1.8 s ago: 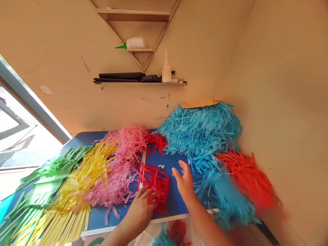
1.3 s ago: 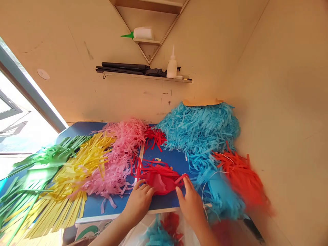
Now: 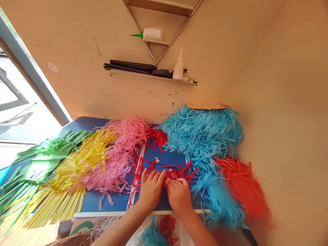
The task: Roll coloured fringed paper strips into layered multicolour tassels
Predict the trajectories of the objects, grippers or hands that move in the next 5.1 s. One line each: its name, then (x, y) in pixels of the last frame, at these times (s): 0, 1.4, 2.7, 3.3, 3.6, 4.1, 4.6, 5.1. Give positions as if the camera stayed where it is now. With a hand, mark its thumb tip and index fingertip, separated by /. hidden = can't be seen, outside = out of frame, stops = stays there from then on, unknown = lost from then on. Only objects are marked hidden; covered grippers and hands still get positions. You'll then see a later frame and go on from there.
red fringed paper strip: (166, 178) (160, 183) (161, 179) (161, 181) (161, 181) stops
left hand: (157, 184)/(165, 173) (152, 204)/(153, 186) (155, 181)/(155, 185) (152, 178)/(151, 183) (153, 175)/(151, 183) (154, 175)/(151, 180) (157, 188)/(160, 182) (153, 179)/(156, 180)
right hand: (171, 185)/(164, 182) (178, 170)/(179, 163) (171, 184)/(169, 187) (171, 180)/(173, 184) (170, 178)/(173, 185) (170, 177)/(173, 184) (172, 187)/(165, 183) (173, 183)/(168, 180)

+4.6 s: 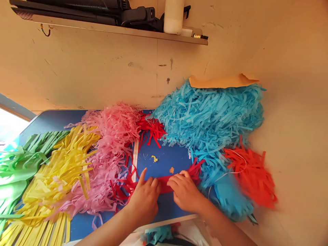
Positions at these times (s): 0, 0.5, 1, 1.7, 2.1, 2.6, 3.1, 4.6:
left hand: (158, 196)/(161, 188) (152, 188)/(156, 186) (151, 186)/(155, 186) (152, 177)/(148, 181) (155, 185)/(155, 184) (155, 185)/(155, 182) (149, 183)/(153, 185) (153, 180)/(155, 183)
right hand: (175, 193)/(167, 189) (176, 187)/(170, 184) (172, 180)/(172, 184) (172, 174)/(174, 176) (168, 181)/(169, 183) (170, 177)/(170, 181) (171, 177)/(171, 180) (167, 176)/(167, 180)

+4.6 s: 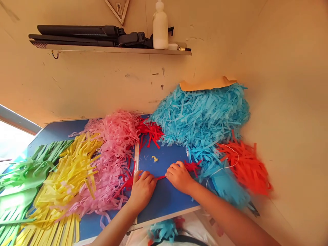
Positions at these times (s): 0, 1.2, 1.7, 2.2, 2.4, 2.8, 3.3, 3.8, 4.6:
red fringed paper strip: (161, 178) (161, 177) (175, 206) (157, 209) (145, 204) (146, 192) (150, 211) (128, 215) (128, 221)
left hand: (154, 178)/(156, 181) (160, 180)/(160, 182) (160, 192)/(166, 192) (159, 195)/(165, 194) (144, 190)/(146, 190) (145, 188)/(148, 192) (157, 185)/(158, 188) (161, 191)/(165, 194) (171, 207)/(169, 203)
right hand: (167, 174)/(168, 178) (164, 176)/(166, 180) (164, 195)/(167, 200) (160, 193)/(164, 192) (153, 161)/(154, 162) (157, 142)/(155, 142) (162, 186)/(162, 184) (170, 192)/(168, 192) (167, 201)/(171, 205)

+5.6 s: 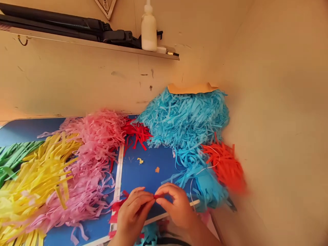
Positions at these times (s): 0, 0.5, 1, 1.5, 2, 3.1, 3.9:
red fringed paper strip: (121, 207) (123, 208) (129, 202) (130, 199) (131, 199) (155, 213) (147, 217)
white string: (208, 168) (208, 168) (208, 168) (208, 168) (208, 168) (205, 166) (159, 197)
left hand: (152, 198)/(155, 199) (154, 200)/(158, 203) (157, 199)/(161, 201) (157, 199)/(161, 201) (157, 199)/(161, 201) (156, 194)/(157, 192) (151, 194)/(149, 195)
right hand: (158, 197)/(156, 198) (163, 198)/(159, 199) (166, 197)/(162, 199) (167, 197)/(163, 199) (167, 196)/(162, 198) (210, 146)/(208, 148) (163, 194)/(161, 202)

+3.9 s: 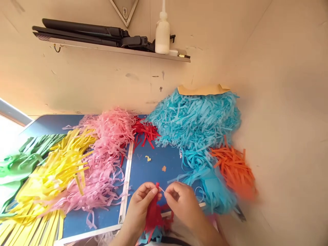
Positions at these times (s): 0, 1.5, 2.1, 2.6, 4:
red fringed paper strip: (154, 210) (151, 218) (151, 228) (152, 237) (162, 238)
white string: (165, 193) (182, 194) (172, 188) (172, 193) (172, 202)
pink fringed paper tassel: hidden (94, 132) (152, 210) (152, 209) (161, 206)
left hand: (158, 189)/(156, 190) (90, 112)/(92, 113) (157, 183)/(157, 186) (163, 191)/(162, 191) (165, 201)/(164, 206)
right hand: (169, 191)/(167, 198) (187, 183)/(186, 192) (159, 182)/(158, 187) (162, 184)/(161, 189) (172, 185)/(173, 192)

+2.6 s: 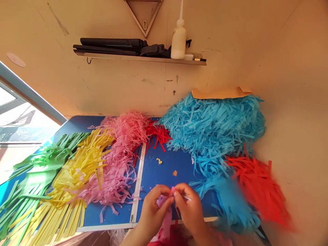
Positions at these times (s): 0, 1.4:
red fringed paper strip: (163, 242) (173, 245)
white string: (184, 200) (184, 208)
pink fringed paper tassel: (164, 213) (173, 211)
left hand: (175, 196)/(174, 196) (177, 207)/(176, 212)
right hand: (174, 188)/(172, 194) (184, 192)/(186, 199)

